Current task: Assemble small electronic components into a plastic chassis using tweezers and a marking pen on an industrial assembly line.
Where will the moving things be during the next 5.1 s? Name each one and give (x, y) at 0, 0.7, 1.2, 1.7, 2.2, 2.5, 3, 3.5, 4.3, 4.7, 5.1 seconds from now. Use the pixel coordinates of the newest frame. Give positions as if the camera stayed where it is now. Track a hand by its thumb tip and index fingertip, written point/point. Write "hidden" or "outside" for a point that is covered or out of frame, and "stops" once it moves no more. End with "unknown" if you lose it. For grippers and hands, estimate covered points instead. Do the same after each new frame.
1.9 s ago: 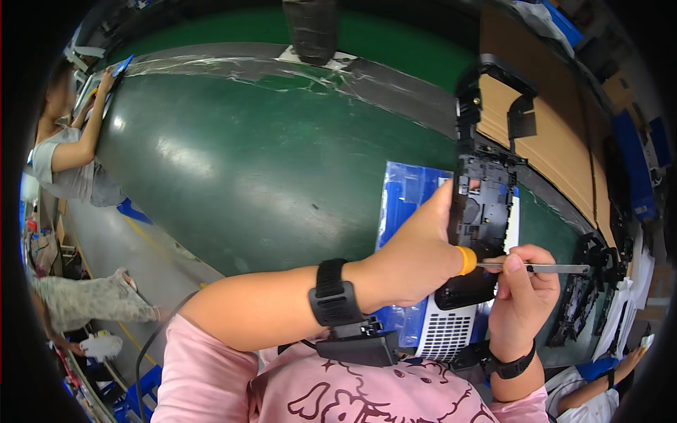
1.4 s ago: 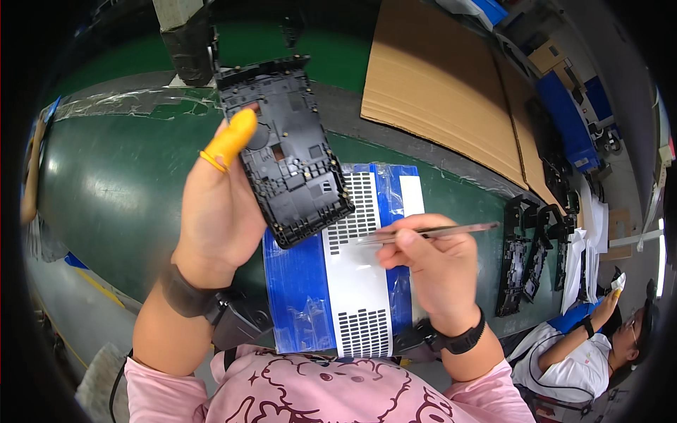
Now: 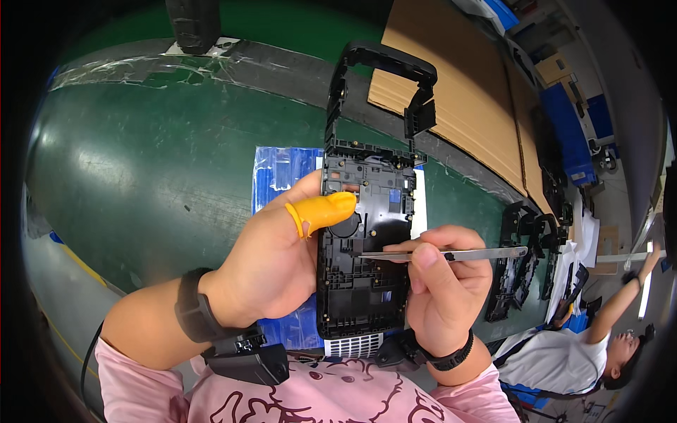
metal tweezers: (446, 255) (436, 251) (482, 233) (497, 229) (546, 286) (557, 294) (463, 241) (453, 230) (439, 242) (449, 257) (447, 256)
black plastic chassis: (367, 217) (365, 215) (369, 214) (339, 72) hidden hidden hidden hidden hidden hidden hidden
black plastic chassis: (506, 270) (506, 270) (506, 270) (506, 270) (505, 279) (508, 243) (344, 148) (350, 134) (355, 148) (396, 203) (395, 204)
left hand: (344, 194)/(371, 175) (346, 199)/(371, 173) (359, 241)/(372, 169) (321, 14)/(344, 30) (495, 258)/(478, 258) (507, 204)/(505, 196) (288, 80)/(307, 104) (284, 77)/(325, 81) (321, 109)/(340, 95) (365, 165)/(381, 164) (367, 167)/(383, 163)
right hand: (422, 257)/(430, 235) (411, 253)/(417, 229) (482, 227)/(475, 208) (474, 223)/(473, 214) (571, 307)/(572, 288) (581, 298)/(577, 297) (452, 236)/(444, 220) (425, 225)/(417, 221) (411, 244)/(409, 228) (417, 256)/(421, 236) (414, 257)/(418, 236)

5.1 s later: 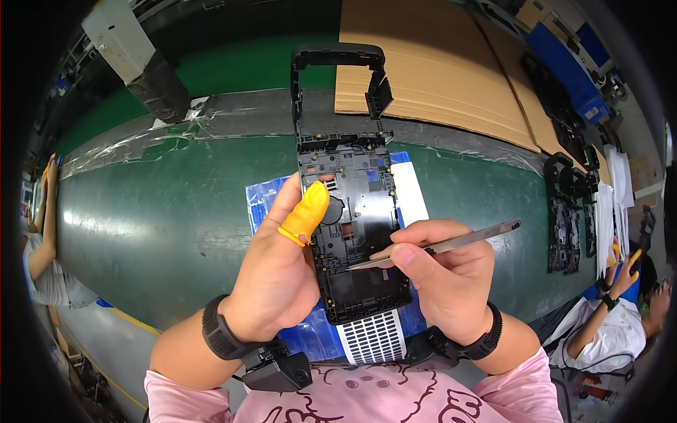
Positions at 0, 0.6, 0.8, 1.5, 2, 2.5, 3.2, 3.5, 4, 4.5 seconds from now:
metal tweezers: (436, 247) (447, 221) (408, 222) (444, 238) (446, 231) (443, 231) (489, 209) (470, 257) (557, 253) (466, 237)
black plastic chassis: (352, 209) (285, 159) (222, 138) (277, 175) (369, 201) (353, 184) (355, 105) (430, 68) (563, 32) (563, 32)
black plastic chassis: (557, 227) (557, 227) (557, 227) (557, 227) (557, 227) (557, 227) (557, 227) (557, 227) (525, 234) (356, 138)
left hand: (314, 182)/(345, 170) (289, 199)/(249, 116) (174, 140)/(182, 110) (255, 152)/(283, 137) (315, 184)/(348, 174) (320, 189)/(354, 171) (279, 98)/(300, 92) (374, 64)/(375, 43) (534, 218)/(526, 224) (304, 112)/(322, 99)
right hand: (399, 257)/(398, 234) (420, 227)/(418, 205) (377, 227)/(370, 220) (421, 240)/(413, 222) (422, 232)/(415, 214) (416, 233)/(409, 216) (456, 206)/(448, 196) (433, 271)/(421, 259) (560, 340)/(552, 324) (439, 275)/(422, 269)

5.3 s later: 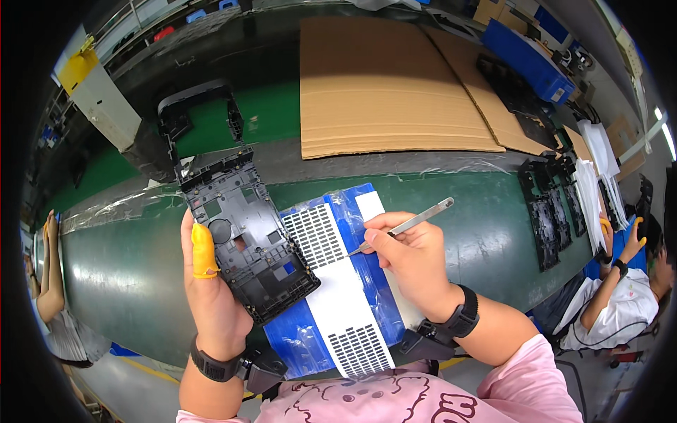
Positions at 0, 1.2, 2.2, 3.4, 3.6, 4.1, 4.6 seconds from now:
metal tweezers: (402, 227) (398, 265) (387, 230) (401, 250) (402, 249) (409, 254) (515, 351)
black plastic chassis: (243, 227) hidden (223, 208) (286, 263) (287, 265) (247, 131) (433, 103)
black plastic chassis: (544, 224) (544, 224) (544, 224) (544, 224) (544, 224) (544, 224) (508, 247)
right hand: (370, 233)/(366, 225) (369, 276)/(362, 256) (358, 236)/(354, 230) (374, 257)/(368, 243) (372, 256)/(366, 243) (375, 261)/(367, 248) (466, 348)/(489, 332)

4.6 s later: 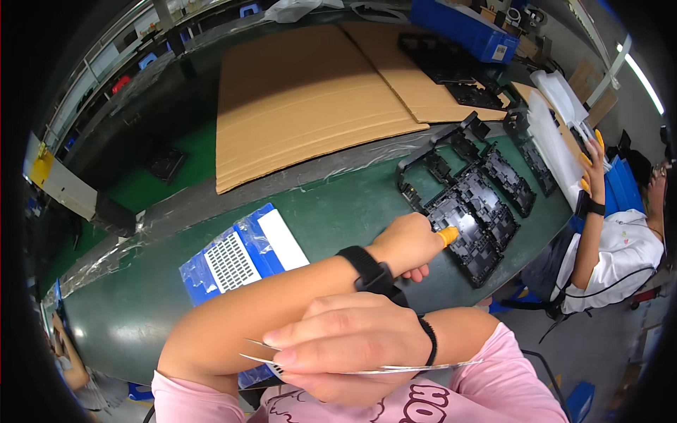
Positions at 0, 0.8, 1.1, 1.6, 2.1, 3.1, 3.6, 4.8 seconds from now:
metal tweezers: (360, 369) (304, 271) (275, 252) (264, 247) (266, 247) (257, 274) (282, 223) (258, 269)
black plastic chassis: (460, 228) (188, 230) (169, 257) (142, 256) (145, 253) (192, 267) (152, 254) (202, 278)
left hand: (450, 238)/(426, 261) (166, 212)/(177, 200) (140, 245)/(154, 230) (121, 251)/(125, 235) (138, 254)/(133, 234) (196, 276)/(194, 240) (150, 258)/(141, 231) (195, 273)/(206, 246)
right hand: (292, 358)/(288, 345) (273, 282)/(270, 272) (253, 263)/(252, 262) (248, 255)/(247, 251) (251, 256)/(248, 252) (244, 284)/(239, 271) (265, 230)/(262, 225) (246, 279)/(240, 261)

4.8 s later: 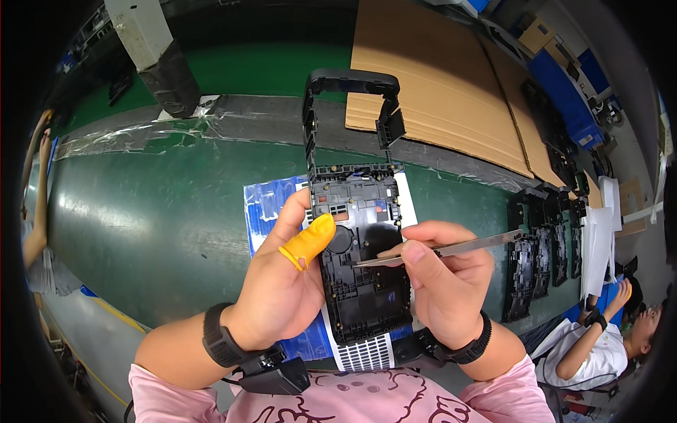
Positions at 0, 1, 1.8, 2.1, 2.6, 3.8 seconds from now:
metal tweezers: (439, 252) (434, 252) (459, 252) (512, 309) (543, 377) (517, 379)
black plastic chassis: (360, 235) (359, 232) (336, 148) (353, 51) (353, 51) hidden
black plastic chassis: (519, 269) (519, 269) (519, 269) (519, 269) (493, 254) (457, 227)
left hand: (324, 217)/(341, 185) (328, 224)/(341, 186) (310, 123)/(321, 101) (428, 153)/(431, 135) (508, 226)/(498, 232) (435, 235)/(415, 225)
right hand: (411, 256)/(410, 231) (403, 251)/(400, 232) (424, 253)/(419, 236) (461, 315)/(484, 291) (503, 381)/(551, 361) (464, 359)/(474, 349)

